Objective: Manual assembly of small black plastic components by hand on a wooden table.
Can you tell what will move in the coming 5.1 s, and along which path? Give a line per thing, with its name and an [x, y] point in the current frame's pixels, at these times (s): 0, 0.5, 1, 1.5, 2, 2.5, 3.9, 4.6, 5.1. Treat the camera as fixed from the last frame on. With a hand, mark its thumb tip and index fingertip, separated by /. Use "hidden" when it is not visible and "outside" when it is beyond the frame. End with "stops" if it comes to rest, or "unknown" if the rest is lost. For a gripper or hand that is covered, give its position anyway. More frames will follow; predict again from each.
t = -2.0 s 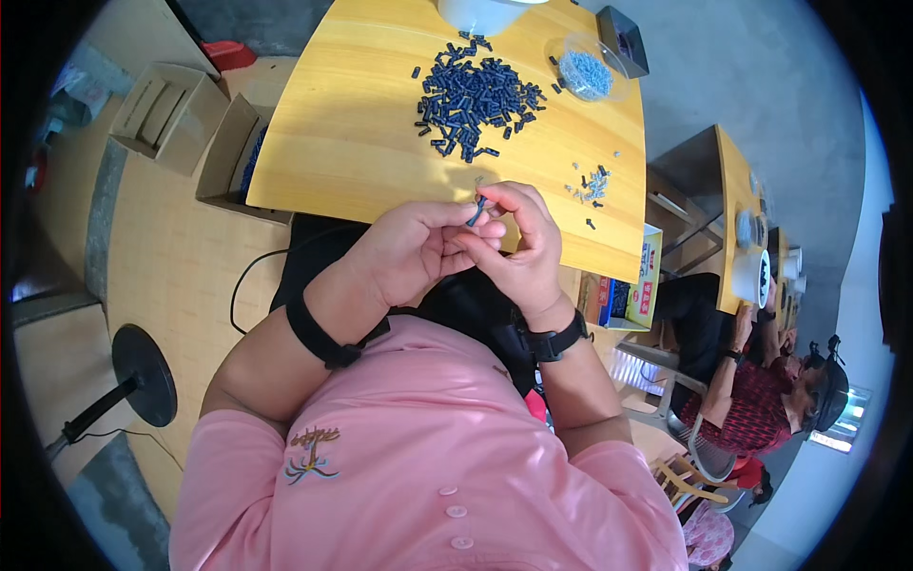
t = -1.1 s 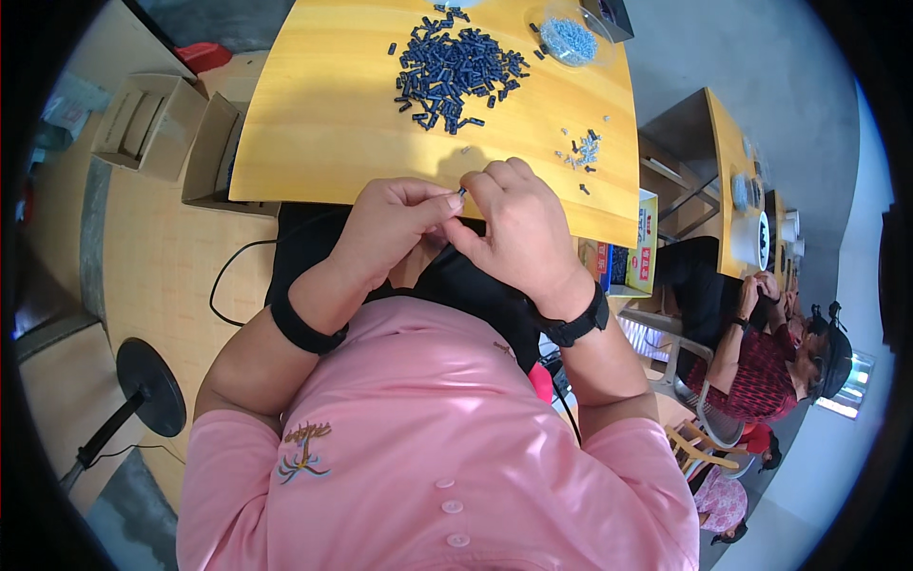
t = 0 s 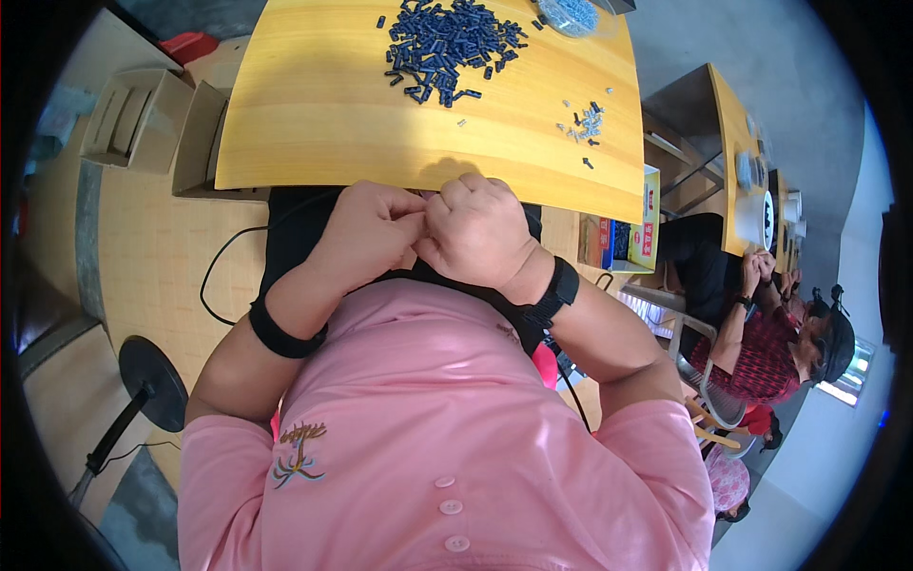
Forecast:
small black plastic shell: [472, 94] [472, 94] [472, 94] [472, 94] [472, 94] [472, 94] [448, 152] [420, 152] [439, 157]
tiny gray insert: [461, 121] [461, 121] [461, 121] [461, 121] [461, 121] [461, 121] hidden [464, 126] [471, 144]
left hand: [429, 222]/[430, 226] [417, 212]/[422, 224] [419, 217]/[418, 223] [360, 172]/[368, 185] [153, 138]/[165, 140] [258, 104]/[268, 93] [439, 145]/[442, 150] [421, 154]/[427, 153] [436, 163]/[443, 157]
right hand: [426, 235]/[441, 222] [422, 235]/[441, 219] [414, 235]/[429, 220] [401, 203]/[422, 192] [458, 189]/[469, 184] [460, 192]/[467, 178] [454, 164]/[461, 158] [475, 125]/[473, 121] [478, 144]/[480, 139]

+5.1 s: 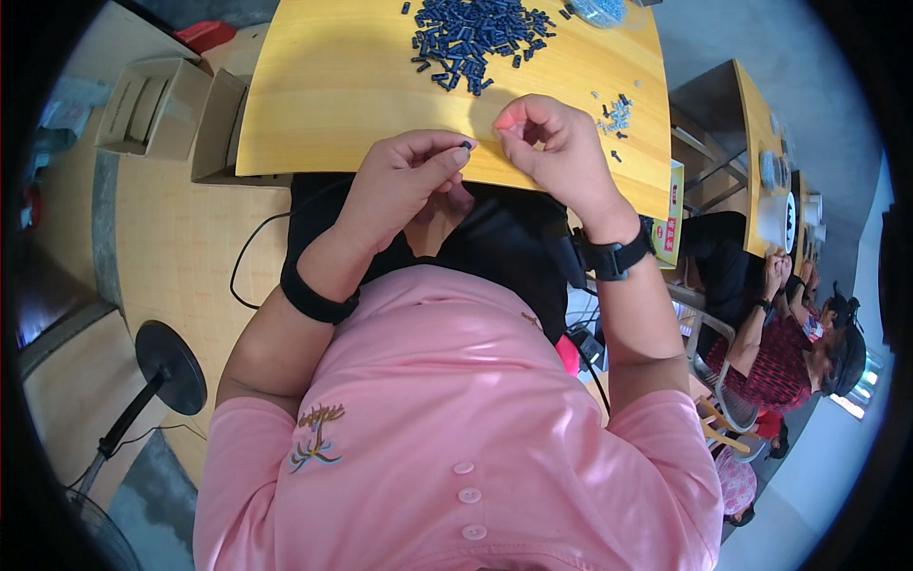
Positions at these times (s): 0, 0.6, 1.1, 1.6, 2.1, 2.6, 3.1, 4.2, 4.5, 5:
small black plastic shell: [465, 146] [479, 157] [459, 139] [466, 148] [479, 169] [478, 168] [476, 163] hidden hidden hidden
tiny gray insert: [498, 133] [486, 154] [481, 150] [480, 151] [484, 167] hidden hidden hidden hidden hidden
left hand: [462, 152]/[469, 146] [477, 163]/[480, 159] [459, 147]/[468, 131] [446, 141]/[454, 136] [469, 167]/[475, 164] [479, 177]/[480, 169] [476, 169]/[476, 164] [473, 167]/[477, 177] [476, 155]/[482, 163] [465, 149]/[471, 154]
right hand: [505, 133]/[507, 129] [500, 156]/[497, 149] [488, 155]/[487, 147] [488, 157]/[490, 147] [498, 164]/[497, 157] [492, 166]/[485, 153] [497, 163]/[488, 150] [478, 186]/[465, 154] [483, 172]/[487, 147] [492, 134]/[498, 117]

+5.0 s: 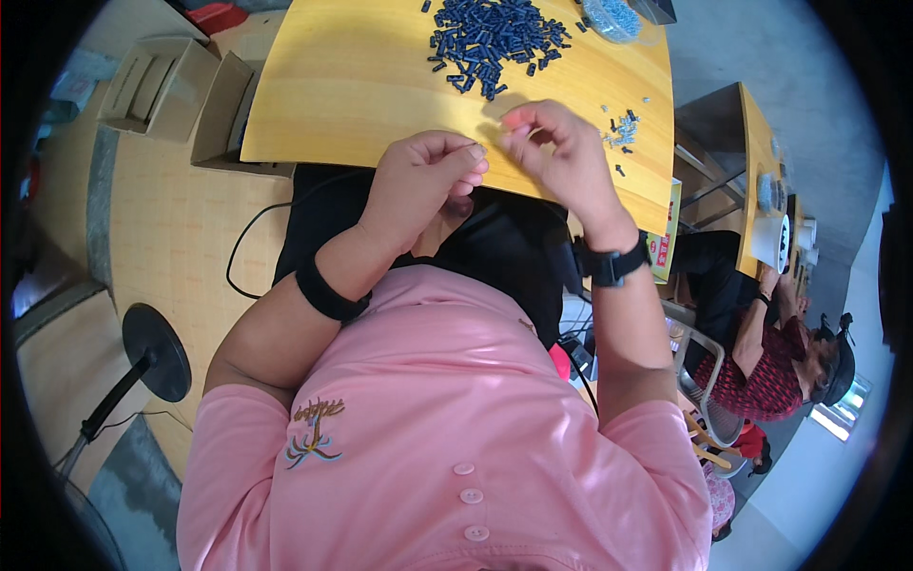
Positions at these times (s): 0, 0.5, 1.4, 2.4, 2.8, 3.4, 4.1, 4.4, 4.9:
small black plastic shell: [501, 89] [501, 86] [503, 147] [492, 154] [487, 157] [489, 138] [487, 145] stops
left hand: [479, 151]/[483, 157] [466, 143]/[474, 153] [491, 161]/[494, 158] [487, 164]/[489, 160] [479, 164]/[479, 160] [478, 141]/[485, 148] [477, 158]/[490, 170] stops
right hand: [506, 139]/[512, 123] [511, 89]/[512, 82] [515, 145]/[514, 137] [508, 153]/[508, 148] [497, 153]/[496, 152] [492, 166]/[492, 121] [483, 174]/[489, 135] [486, 175]/[489, 143] [478, 174]/[488, 141]

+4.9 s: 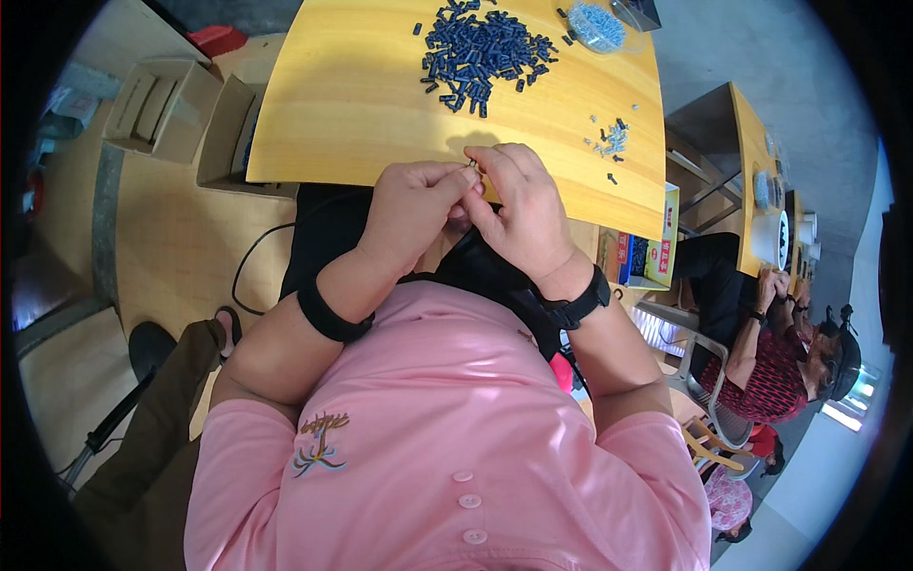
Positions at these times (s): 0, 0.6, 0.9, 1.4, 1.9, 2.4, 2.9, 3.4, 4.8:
left hand: [472, 171]/[483, 187] [473, 213]/[476, 226] [460, 208]/[464, 222] [462, 216]/[458, 232] [303, 144]/[314, 152] [206, 161]/[212, 157] [351, 112]/[360, 102] [429, 165]/[439, 159] [482, 156]/[485, 153]
right hand: [470, 189]/[478, 157] [477, 219]/[494, 215] [469, 222]/[485, 217] [469, 224]/[487, 218] [438, 201]/[461, 189] [489, 197]/[500, 190] [492, 133]/[505, 133] [485, 116]/[498, 119] [486, 170]/[487, 150]

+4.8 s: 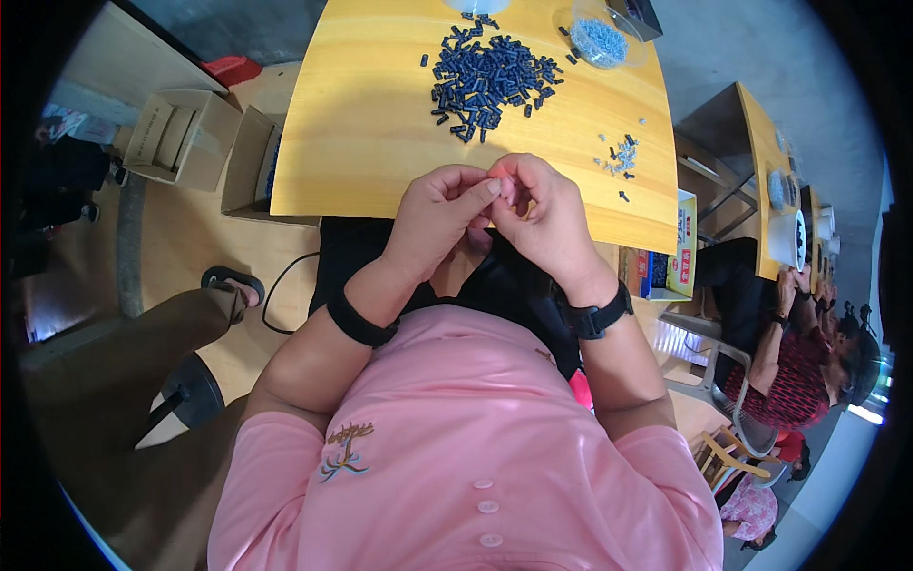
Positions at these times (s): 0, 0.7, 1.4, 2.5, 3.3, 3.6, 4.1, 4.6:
left hand: [494, 184]/[498, 180] [482, 184]/[494, 187] [482, 188]/[494, 191] [494, 199]/[493, 166] [500, 206]/[502, 172] [501, 196]/[502, 177] [486, 191]/[491, 188] [479, 189]/[482, 191]
right hand: [499, 197]/[499, 178] [505, 189]/[502, 180] [510, 196]/[506, 184] [503, 204]/[508, 195] [510, 209]/[503, 187] [510, 205]/[503, 190] [507, 199]/[508, 195] [564, 179]/[561, 173]

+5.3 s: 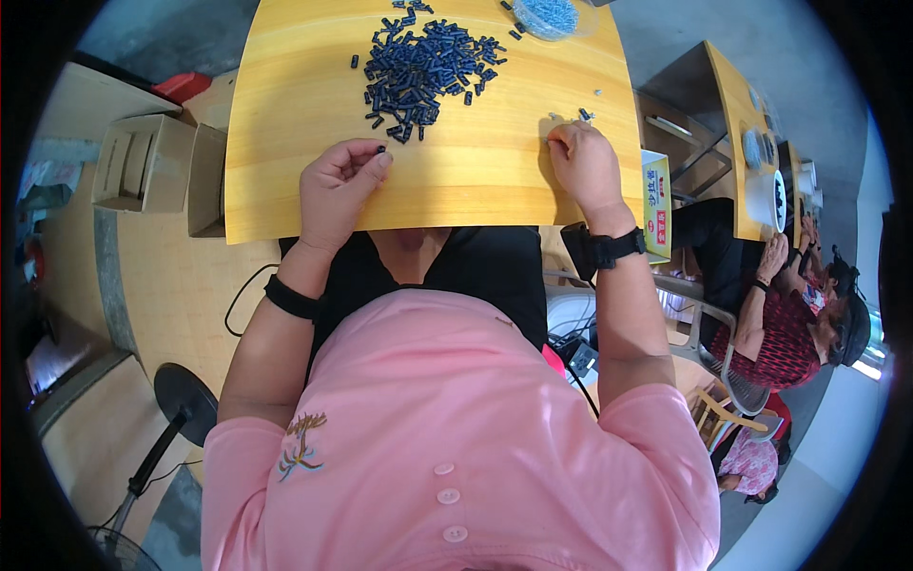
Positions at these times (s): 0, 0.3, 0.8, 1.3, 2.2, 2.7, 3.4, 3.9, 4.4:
tiny gray insert: hidden hidden [526, 143] [530, 151] [536, 165] [543, 165] [552, 165] [548, 163] hidden
right hand: [557, 140]/[557, 141] [537, 146]/[542, 148] [549, 150]/[551, 146] [532, 148]/[537, 144] [551, 168]/[551, 166] [558, 160]/[560, 157] [591, 170]/[592, 166] [557, 166]/[560, 166] [559, 138]/[561, 137]

